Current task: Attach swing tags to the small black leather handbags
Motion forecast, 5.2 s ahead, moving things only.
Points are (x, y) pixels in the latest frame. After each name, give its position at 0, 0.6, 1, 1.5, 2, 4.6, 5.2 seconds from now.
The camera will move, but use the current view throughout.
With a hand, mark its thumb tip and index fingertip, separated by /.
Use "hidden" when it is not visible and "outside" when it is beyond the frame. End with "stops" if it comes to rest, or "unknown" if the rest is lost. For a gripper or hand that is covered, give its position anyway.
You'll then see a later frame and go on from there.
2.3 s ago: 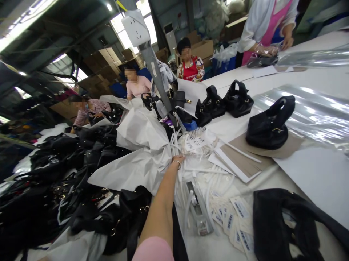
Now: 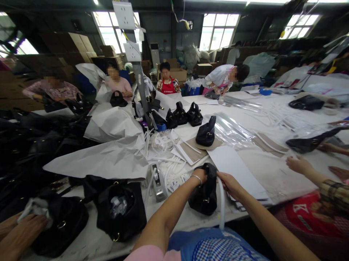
white foam strip: (222, 199) (206, 167) (208, 168) (205, 169) (210, 169) hidden hidden
small black leather handbag: (204, 191) (203, 192) (203, 192) (201, 188) (202, 188) hidden (266, 167)
small black leather handbag: (195, 116) (195, 116) (195, 116) (195, 116) (195, 116) (195, 117) (205, 121)
left hand: (211, 177)/(210, 177) (212, 179)/(212, 179) (210, 175)/(210, 177) (210, 168)/(211, 169) (214, 176)/(210, 164) unknown
right hand: (215, 172)/(218, 182) (212, 173)/(209, 171) (216, 192)/(211, 187) (209, 181)/(204, 178) (211, 189)/(209, 188) (198, 107)/(202, 104) (204, 107)/(206, 107)

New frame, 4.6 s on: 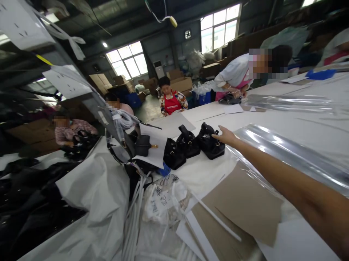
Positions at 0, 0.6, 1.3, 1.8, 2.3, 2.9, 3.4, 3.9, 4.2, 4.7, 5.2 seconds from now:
small black leather handbag: (211, 143) (232, 163) hidden hidden hidden hidden hidden hidden hidden hidden hidden
right hand: (212, 135)/(219, 126) (227, 148)/(231, 145) unknown

